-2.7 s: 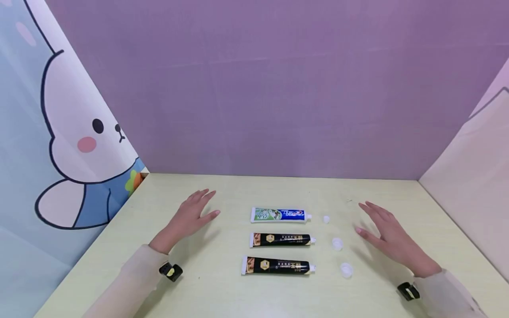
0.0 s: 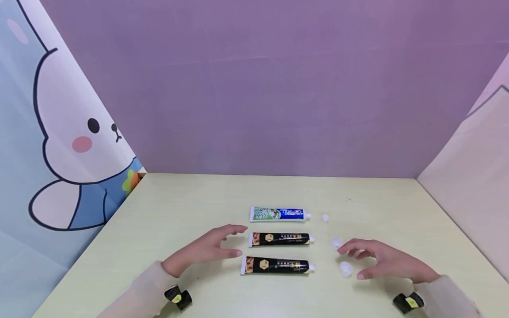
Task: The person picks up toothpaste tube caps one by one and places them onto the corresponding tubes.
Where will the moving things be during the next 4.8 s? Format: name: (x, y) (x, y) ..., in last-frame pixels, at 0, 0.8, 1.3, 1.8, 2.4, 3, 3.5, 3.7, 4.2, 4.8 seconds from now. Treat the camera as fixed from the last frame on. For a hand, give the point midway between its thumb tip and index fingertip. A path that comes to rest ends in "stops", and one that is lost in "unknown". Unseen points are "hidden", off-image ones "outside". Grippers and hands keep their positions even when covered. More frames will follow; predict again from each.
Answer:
black and gold toothpaste tube: (278, 266) (278, 266) (278, 266) (277, 266) (275, 265) (274, 262) (275, 260) (275, 259) (275, 259) (271, 256)
large white toothpaste cap: (346, 269) (346, 269) (346, 269) (346, 268) (345, 266) (344, 264) (340, 260) (338, 258) (337, 257) (335, 254)
left hand: (242, 239) (249, 260) (251, 267) (252, 268) (248, 270) (250, 268) (253, 265) (255, 263) (258, 261) (255, 256)
right hand: (349, 264) (346, 270) (346, 272) (345, 273) (345, 270) (343, 268) (339, 265) (337, 262) (337, 260) (334, 257)

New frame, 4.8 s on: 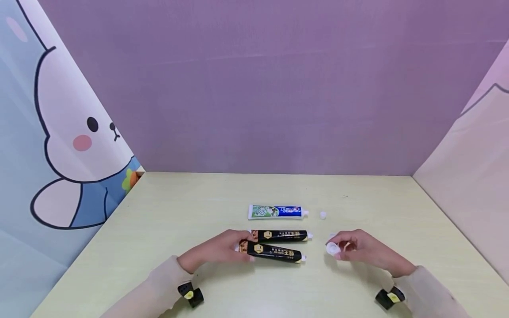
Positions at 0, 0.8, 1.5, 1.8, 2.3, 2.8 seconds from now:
black and gold toothpaste tube: (270, 252) (270, 238) (272, 232) (273, 231) (275, 230) (275, 225)
large white toothpaste cap: (333, 249) (328, 244) (327, 232) (322, 230) (319, 230) (316, 224)
left hand: (254, 253) (251, 244) (254, 237) (255, 236) (257, 235) (257, 230)
right hand: (332, 252) (325, 248) (324, 236) (319, 234) (317, 233) (315, 228)

